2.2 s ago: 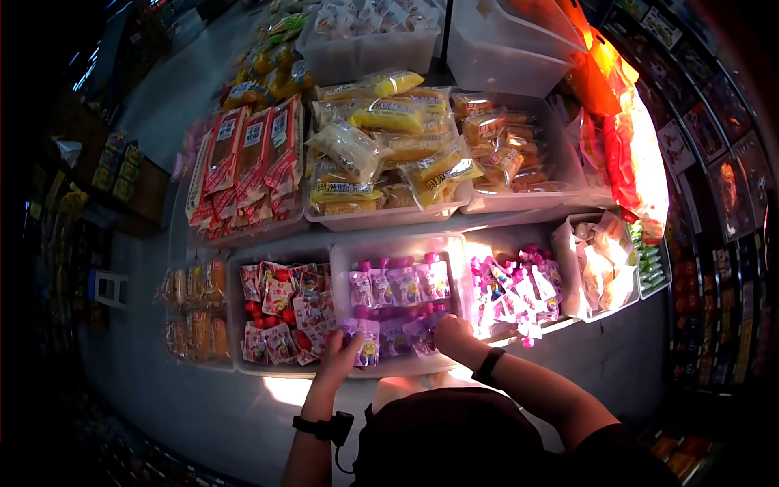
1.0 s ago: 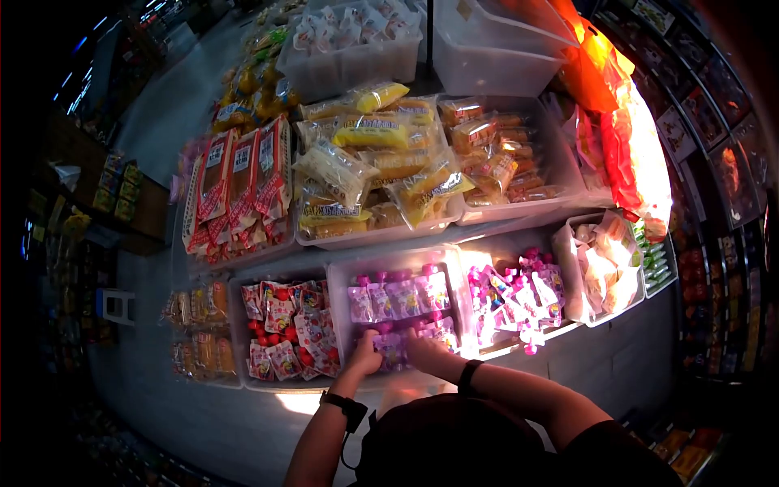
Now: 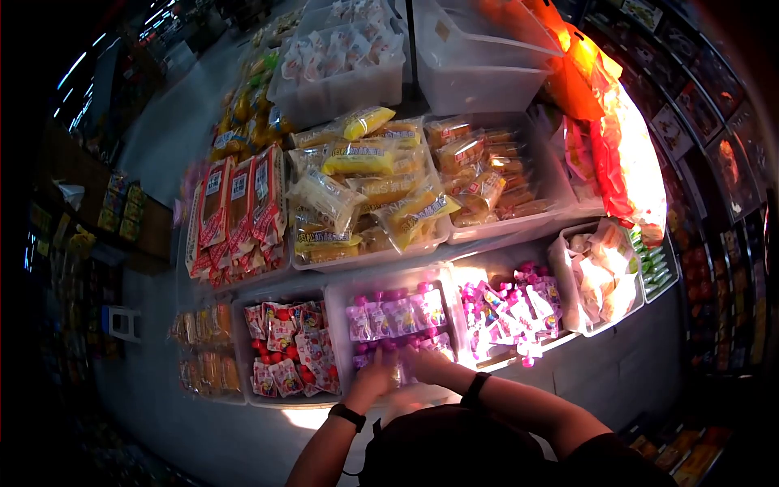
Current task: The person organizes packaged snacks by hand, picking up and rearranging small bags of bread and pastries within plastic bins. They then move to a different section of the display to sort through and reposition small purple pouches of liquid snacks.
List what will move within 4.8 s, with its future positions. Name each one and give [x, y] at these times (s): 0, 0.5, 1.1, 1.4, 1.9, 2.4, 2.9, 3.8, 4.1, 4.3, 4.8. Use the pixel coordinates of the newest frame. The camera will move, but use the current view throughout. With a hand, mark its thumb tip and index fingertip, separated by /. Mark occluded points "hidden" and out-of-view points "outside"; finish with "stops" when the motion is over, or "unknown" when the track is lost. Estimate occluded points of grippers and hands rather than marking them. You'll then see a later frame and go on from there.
bunch of purple spouted pouches: hidden hidden hidden hidden [490, 313] [496, 306] [424, 309] [311, 354] [317, 362] [318, 361] [348, 353]
purple spouted pouch: hidden hidden hidden hidden [536, 306] [549, 293] [517, 313] [371, 371] [367, 370] [367, 368] hidden
left hand: [396, 382]/[396, 349] [391, 386]/[395, 354] [432, 359]/[426, 322] [487, 343]/[485, 313] [528, 322]/[518, 320] [533, 311]/[526, 302] [465, 304]/[475, 297] [301, 364]/[302, 339] [303, 370]/[302, 348] [303, 369]/[302, 347] [335, 369]/[331, 352]
right hand: [410, 367]/[409, 342] [427, 355]/[429, 335] [518, 305]/[549, 277] [516, 329]/[538, 289] [527, 330]/[541, 299] [540, 314]/[552, 291] [515, 327]/[530, 310] [377, 374]/[387, 377] [372, 377]/[385, 372] [370, 385]/[377, 375] [367, 369]/[367, 364]

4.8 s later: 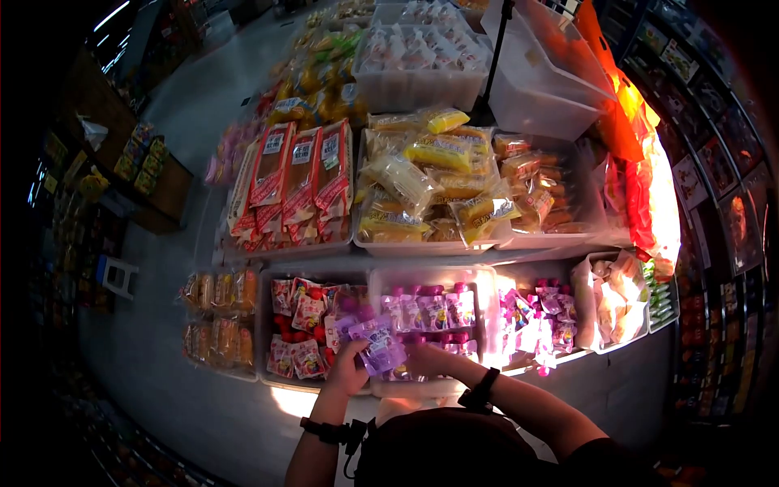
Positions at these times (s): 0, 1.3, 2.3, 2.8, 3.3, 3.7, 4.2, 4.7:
bunch of purple spouted pouches: [375, 342] [407, 306] stops
purple spouted pouch: hidden hidden hidden hidden hidden [523, 309] [507, 307] [472, 310]
purple spouted pouch: hidden hidden hidden hidden hidden hidden [531, 312] [508, 317]
left hand: [374, 354]/[373, 335] [402, 313]/[388, 297] [413, 336]/[397, 307] [419, 342]/[406, 309] [420, 351]/[407, 314] [442, 362]/[432, 337] [464, 350]/[458, 323] [489, 337]/[477, 312]
right hand: [401, 358]/[400, 354] [426, 316]/[429, 313] [418, 331]/[419, 300] [421, 335]/[416, 308] [423, 348]/[424, 320] [522, 315]/[532, 312] [502, 336]/[513, 313] [479, 332]/[494, 312]

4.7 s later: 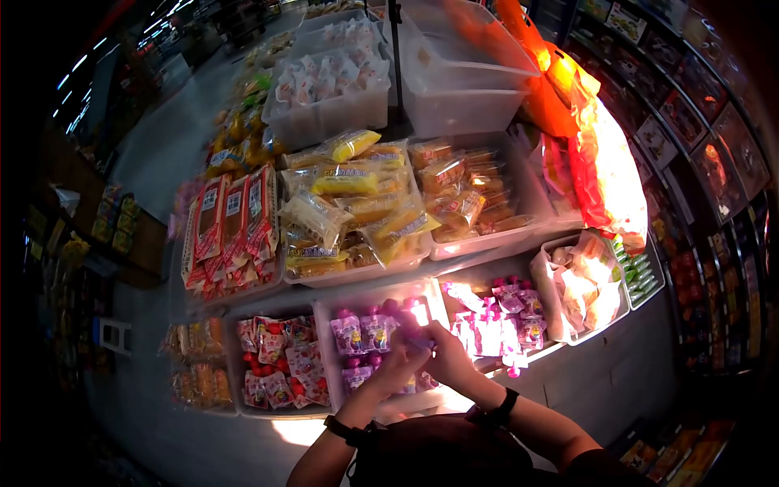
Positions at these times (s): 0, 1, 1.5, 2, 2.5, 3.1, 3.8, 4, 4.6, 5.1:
purple spouted pouch: [414, 338] [356, 359] [362, 345] [395, 314] [405, 311] [405, 311] hidden hidden hidden hidden
purple spouted pouch: hidden [464, 289] [464, 289] [464, 289] [467, 288] [461, 286] [355, 324] [354, 322] [378, 327] [378, 327]
left hand: [425, 353]/[415, 329] [360, 359]/[375, 353] [359, 346]/[362, 338] [411, 320]/[401, 315] [431, 340]/[427, 316] [394, 345]/[391, 333] [360, 350]/[353, 333] [377, 349]/[364, 322] [428, 328]/[420, 304] [483, 349]/[480, 326]
right hand: [411, 350]/[425, 329] [404, 333]/[411, 323] [387, 354]/[397, 323] [442, 344]/[437, 339] [473, 297]/[480, 285] [473, 287]/[475, 280] [362, 331]/[369, 330] [382, 330]/[384, 327] [542, 347]/[546, 347] [524, 328]/[544, 330]

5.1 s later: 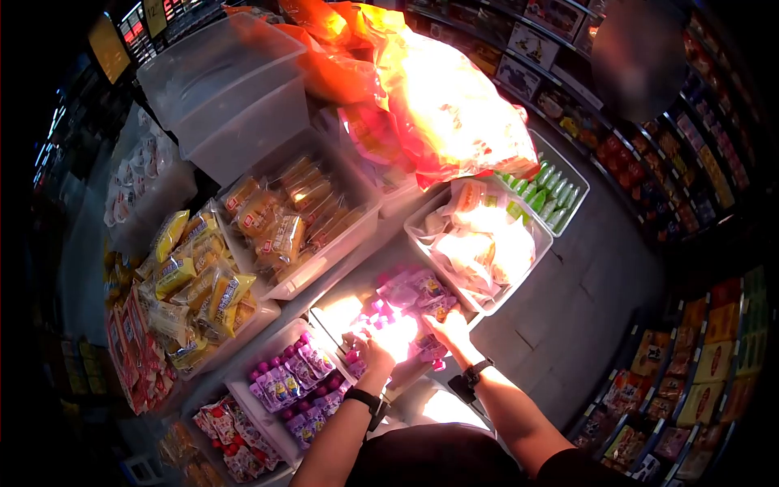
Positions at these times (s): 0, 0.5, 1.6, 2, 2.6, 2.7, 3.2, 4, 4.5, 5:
bunch of purple spouted pouches: [385, 334] [379, 335] [273, 427] [237, 445] [242, 444] [245, 443] [296, 429] [330, 409] [330, 410] [322, 411]
purple spouted pouch: [438, 309] [445, 320] [265, 407] [306, 421] [288, 432] [291, 436] hidden hidden hidden hidden
left hand: [401, 351]/[388, 329] [385, 349]/[376, 336] [264, 425]/[269, 407] [234, 446]/[230, 433] [239, 445]/[234, 433] [242, 445]/[236, 432] [282, 423]/[284, 414] [311, 428]/[295, 409] [327, 431]/[310, 406] [319, 435]/[308, 410]
right hand: [426, 317]/[456, 306] [442, 326]/[448, 322] [275, 418]/[270, 406] [295, 413]/[304, 414] [293, 437]/[299, 428] [291, 439]/[297, 430] [303, 425]/[303, 417] [340, 409]/[339, 392] [334, 423]/[342, 415] [326, 427]/[342, 421]

